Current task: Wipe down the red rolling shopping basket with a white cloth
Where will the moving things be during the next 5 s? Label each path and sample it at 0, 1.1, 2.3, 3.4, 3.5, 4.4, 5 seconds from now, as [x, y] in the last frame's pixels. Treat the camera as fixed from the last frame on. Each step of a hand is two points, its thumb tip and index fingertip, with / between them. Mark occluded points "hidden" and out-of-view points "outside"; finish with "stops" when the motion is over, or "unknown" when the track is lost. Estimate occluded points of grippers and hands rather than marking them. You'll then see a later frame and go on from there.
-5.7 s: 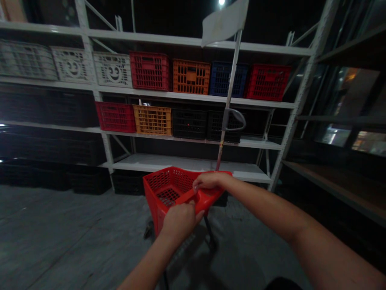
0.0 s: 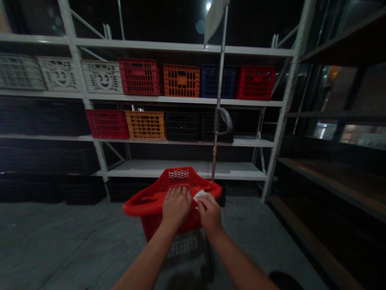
red rolling shopping basket: [176, 203] [177, 204] [178, 207] [180, 210] [181, 211] [199, 216] [210, 215]
white cloth: [201, 196] [215, 184] [215, 206] [200, 218] [204, 217] [210, 209] [198, 210]
left hand: [189, 194]/[187, 190] [189, 197]/[186, 190] [213, 202]/[205, 209] [188, 218]/[183, 224] [186, 220]/[181, 227] [177, 215]/[177, 222] [188, 208]/[183, 214]
right hand: [203, 201]/[197, 200] [218, 183]/[215, 183] [213, 211]/[217, 206] [204, 226]/[197, 222] [210, 219]/[204, 216] [215, 213]/[205, 204] [196, 227]/[187, 223]

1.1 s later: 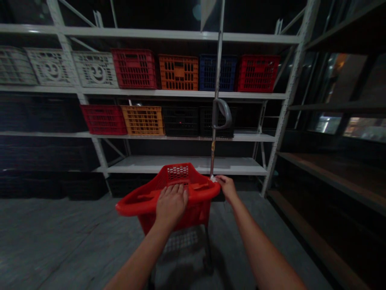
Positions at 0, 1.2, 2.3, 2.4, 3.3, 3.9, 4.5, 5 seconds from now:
red rolling shopping basket: [174, 200] [175, 203] [177, 207] [178, 207] [196, 212] [208, 211] [208, 212] [205, 212]
white cloth: [213, 179] [213, 202] [197, 214] [202, 213] [208, 204] [196, 206] [186, 202] [175, 193]
left hand: [186, 193]/[184, 186] [211, 198]/[203, 204] [185, 215]/[180, 221] [183, 216]/[178, 223] [174, 211]/[174, 218] [185, 205]/[181, 210] [175, 200]/[169, 207] [167, 204]/[161, 212]
right hand: [217, 178]/[214, 179] [211, 207]/[215, 202] [201, 222]/[194, 218] [208, 215]/[201, 212] [214, 208]/[204, 200] [193, 223]/[185, 219] [184, 199]/[181, 204] [178, 195]/[173, 197]

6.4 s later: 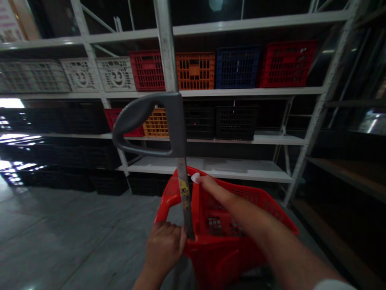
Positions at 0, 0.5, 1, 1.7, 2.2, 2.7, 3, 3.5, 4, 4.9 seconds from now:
red rolling shopping basket: [224, 231] [227, 231] [229, 230] [229, 225] [224, 225] [225, 221] [224, 221] stops
white cloth: hidden hidden [195, 203] [236, 224] [242, 230] [213, 220] [233, 220] [284, 222] [260, 222] [301, 227]
left hand: [183, 229]/[180, 240] [187, 227]/[183, 237] [186, 217]/[180, 227] [186, 209]/[179, 218] [180, 208]/[173, 216] [186, 208]/[178, 216] [185, 208]/[177, 215] [184, 208]/[176, 216] [184, 207]/[177, 215] [177, 201]/[175, 196]

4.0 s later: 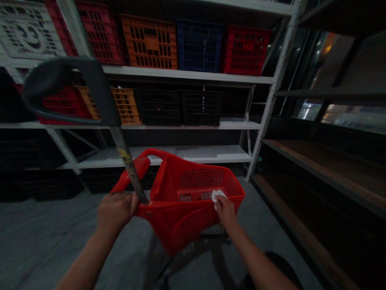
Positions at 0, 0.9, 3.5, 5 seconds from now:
white cloth: [217, 196] [247, 194] [198, 259] [184, 233]
left hand: [138, 195]/[131, 204] [128, 190]/[127, 186] [190, 254]/[189, 243] [171, 262]/[179, 247]
right hand: [219, 202]/[215, 198] [249, 198]/[247, 196] [189, 160]/[191, 162] [183, 236]/[181, 233]

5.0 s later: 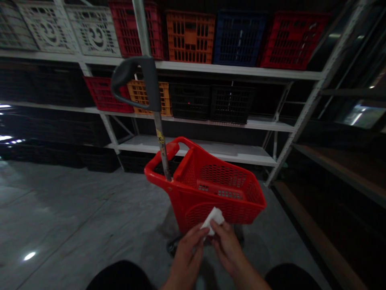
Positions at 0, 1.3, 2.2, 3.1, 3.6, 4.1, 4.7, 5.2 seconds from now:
red rolling shopping basket: [208, 192] [209, 188] [208, 188] [208, 188] [207, 187] [205, 185] [202, 184] [196, 180]
white cloth: [213, 220] [191, 193] [184, 184] [210, 193] [198, 191] [189, 187] [242, 200] [223, 200]
left hand: [201, 243]/[208, 231] [171, 170]/[166, 172] [173, 169]/[167, 171] [173, 167]/[166, 170] [172, 168]/[166, 170] [173, 167]/[166, 169] [165, 164]/[158, 158] [206, 188]/[204, 188]
right hand: [212, 223]/[209, 220] [196, 191]/[189, 192] [191, 185]/[183, 185] [210, 190]/[207, 193] [200, 189]/[197, 192] [192, 184]/[191, 187] [244, 200]/[240, 201] [225, 198]/[222, 201]

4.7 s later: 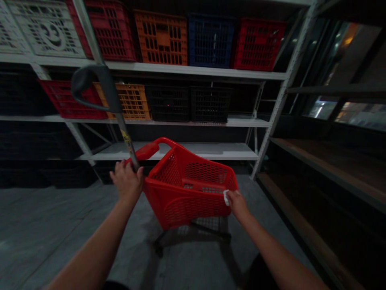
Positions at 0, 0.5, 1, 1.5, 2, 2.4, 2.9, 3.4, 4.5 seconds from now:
red rolling shopping basket: [186, 187] [179, 184] [176, 181] [171, 182] [172, 184] [171, 182] [171, 189] [179, 186] [179, 182]
white cloth: [226, 197] [207, 200] [209, 207] [215, 192] [213, 199] [208, 209] [221, 184] [213, 220] [218, 187]
left hand: [142, 171]/[134, 166] [189, 191]/[188, 191] [198, 191]/[196, 194] [195, 197]/[192, 203] [197, 199]/[195, 205] [198, 198]/[199, 204] [199, 211]/[201, 216] [200, 209]/[201, 215] [206, 212]/[200, 217]
right hand: [228, 197]/[224, 197] [210, 197]/[207, 200] [209, 207]/[206, 209] [215, 195]/[213, 197] [216, 197]/[212, 198] [210, 209]/[207, 207] [224, 182]/[221, 183] [214, 223]/[210, 223] [222, 188]/[220, 190]

